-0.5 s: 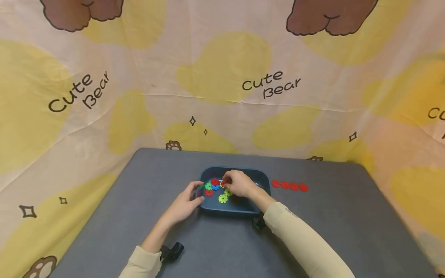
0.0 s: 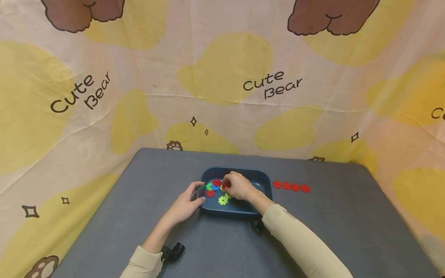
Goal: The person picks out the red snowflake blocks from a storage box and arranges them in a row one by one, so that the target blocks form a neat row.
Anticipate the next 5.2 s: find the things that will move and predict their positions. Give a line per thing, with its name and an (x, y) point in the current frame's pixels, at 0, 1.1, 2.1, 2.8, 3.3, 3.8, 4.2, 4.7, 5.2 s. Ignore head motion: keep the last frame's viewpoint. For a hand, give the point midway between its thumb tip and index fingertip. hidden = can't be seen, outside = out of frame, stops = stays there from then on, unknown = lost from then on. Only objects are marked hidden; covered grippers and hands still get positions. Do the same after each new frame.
red snowflake block: (225, 186) (240, 185) (285, 177) (312, 182) (317, 188) stops
right hand: (220, 189) (234, 188) (279, 179) (305, 182) (312, 188) (315, 187) (307, 182) (285, 182) (263, 181)

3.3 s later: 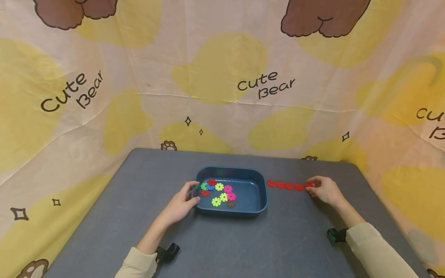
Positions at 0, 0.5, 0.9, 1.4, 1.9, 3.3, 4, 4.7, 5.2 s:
red snowflake block: (211, 182) (211, 182) (211, 182) (211, 182) (211, 182) (211, 182) (212, 182) (213, 186) (218, 189)
right hand: (305, 187) (308, 185) (300, 180) (279, 180) (257, 180) (213, 180) (207, 182) (207, 189) (211, 193)

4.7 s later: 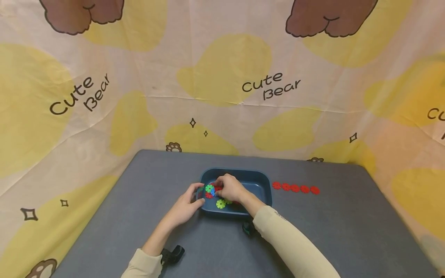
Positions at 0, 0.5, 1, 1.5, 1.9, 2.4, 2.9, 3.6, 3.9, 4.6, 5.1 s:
red snowflake block: (218, 188) (222, 191) (235, 191) (249, 188) (266, 186) (290, 185) (312, 185) (326, 190) stops
right hand: (212, 191) (215, 195) (228, 194) (243, 191) (259, 188) (285, 187) (307, 186) (321, 190) (321, 191) (306, 178) (279, 175)

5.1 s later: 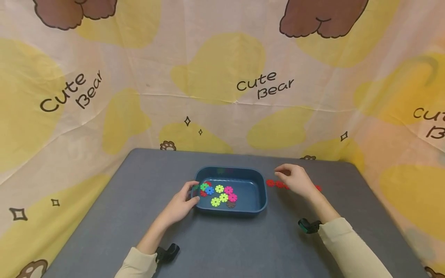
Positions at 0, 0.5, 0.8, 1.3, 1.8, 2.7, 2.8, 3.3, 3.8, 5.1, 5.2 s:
red snowflake block: (203, 193) (203, 193) (203, 193) (203, 193) (203, 193) (205, 190) (205, 190) (205, 190) (203, 193) (210, 193) (214, 192)
right hand: (273, 173) (250, 174) (236, 176) (216, 180) (202, 187) (201, 191) (202, 191) (201, 192) (200, 195) (208, 192) (211, 191)

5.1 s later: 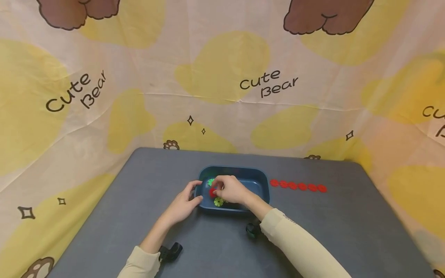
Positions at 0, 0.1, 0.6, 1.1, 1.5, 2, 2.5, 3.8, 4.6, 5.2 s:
red snowflake block: (213, 192) (217, 191) (239, 185) (271, 183) (292, 183) (315, 183) (329, 186) hidden (329, 189) (329, 189)
right hand: (211, 191) (214, 190) (237, 184) (270, 181) (292, 182) (314, 180) (328, 184) (313, 177) (265, 170) (232, 174)

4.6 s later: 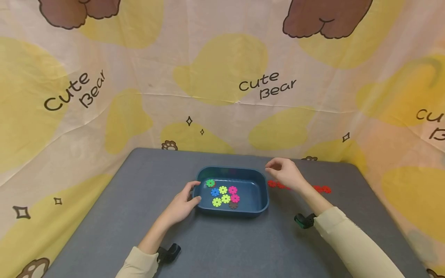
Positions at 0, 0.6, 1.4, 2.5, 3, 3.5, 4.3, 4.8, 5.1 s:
red snowflake block: hidden hidden hidden hidden (214, 189) (217, 190) (216, 188) (223, 187) (230, 186)
right hand: (263, 170) (231, 174) (209, 182) (206, 188) (207, 192) (211, 194) (213, 189) (219, 188) (226, 187)

